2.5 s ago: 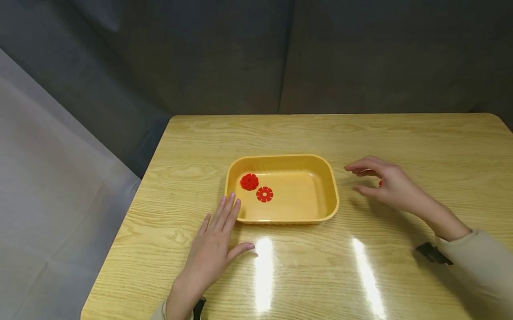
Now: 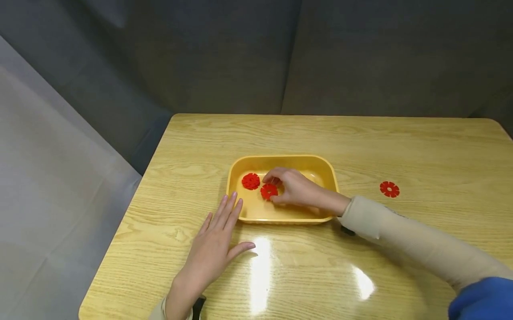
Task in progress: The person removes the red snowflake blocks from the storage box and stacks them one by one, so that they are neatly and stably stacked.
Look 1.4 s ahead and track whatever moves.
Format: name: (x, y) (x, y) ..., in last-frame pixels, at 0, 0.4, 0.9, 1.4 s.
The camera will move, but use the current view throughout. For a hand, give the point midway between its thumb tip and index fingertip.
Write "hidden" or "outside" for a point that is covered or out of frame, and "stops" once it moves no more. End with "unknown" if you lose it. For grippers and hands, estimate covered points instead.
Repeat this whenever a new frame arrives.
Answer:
red snowflake block: (269, 191) (278, 186) (297, 182) (329, 174)
right hand: (275, 190) (283, 185) (303, 181) (334, 175)

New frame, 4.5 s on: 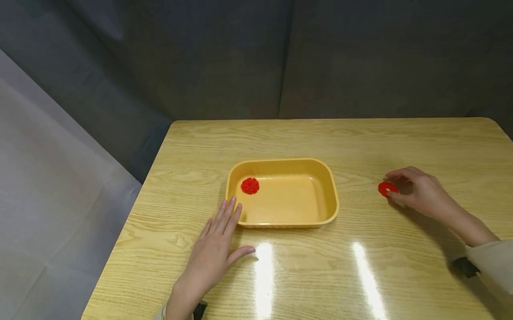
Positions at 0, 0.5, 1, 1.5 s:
right hand: (391, 186) (373, 179) (337, 172) (305, 170)

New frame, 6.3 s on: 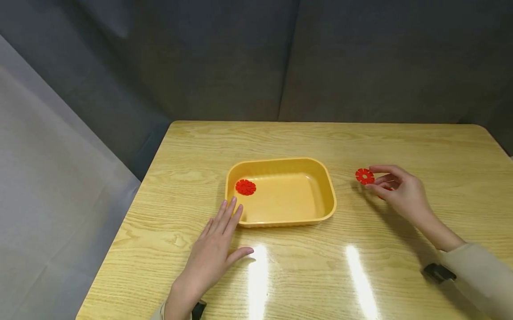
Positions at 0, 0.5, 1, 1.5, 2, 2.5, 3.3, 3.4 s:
red snowflake block: (365, 177) (381, 184) (385, 189) stops
right hand: (373, 178) (389, 184) (392, 190) (393, 191) (393, 189) (366, 172) (295, 170) (287, 171)

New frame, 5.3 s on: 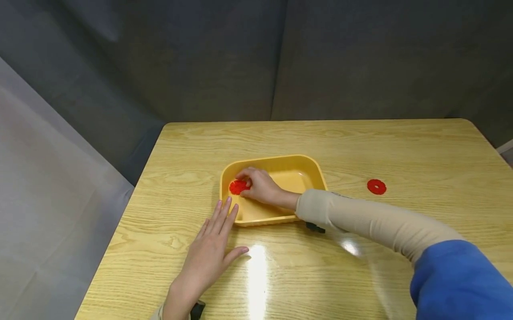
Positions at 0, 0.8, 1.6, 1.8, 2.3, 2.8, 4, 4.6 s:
red snowflake block: (240, 187) (240, 186) (246, 184) (253, 184) (275, 180) (298, 180) (367, 174) (380, 181)
right hand: (246, 186) (245, 186) (255, 182) (263, 181) (286, 179) (309, 178) (376, 174) (389, 180)

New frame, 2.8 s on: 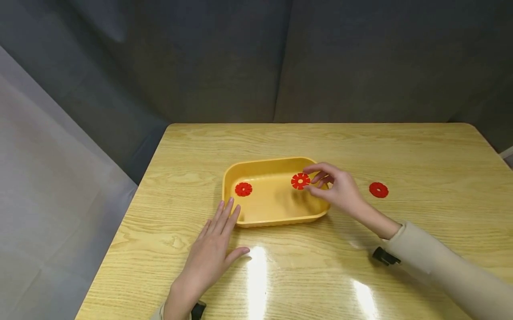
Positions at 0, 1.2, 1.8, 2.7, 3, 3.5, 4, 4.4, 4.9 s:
red snowflake block: (301, 181) (369, 177) (382, 184) (379, 189) stops
right hand: (311, 180) (378, 176) (391, 183) (388, 188) (388, 189) (388, 187) (369, 177) (339, 171) (297, 171)

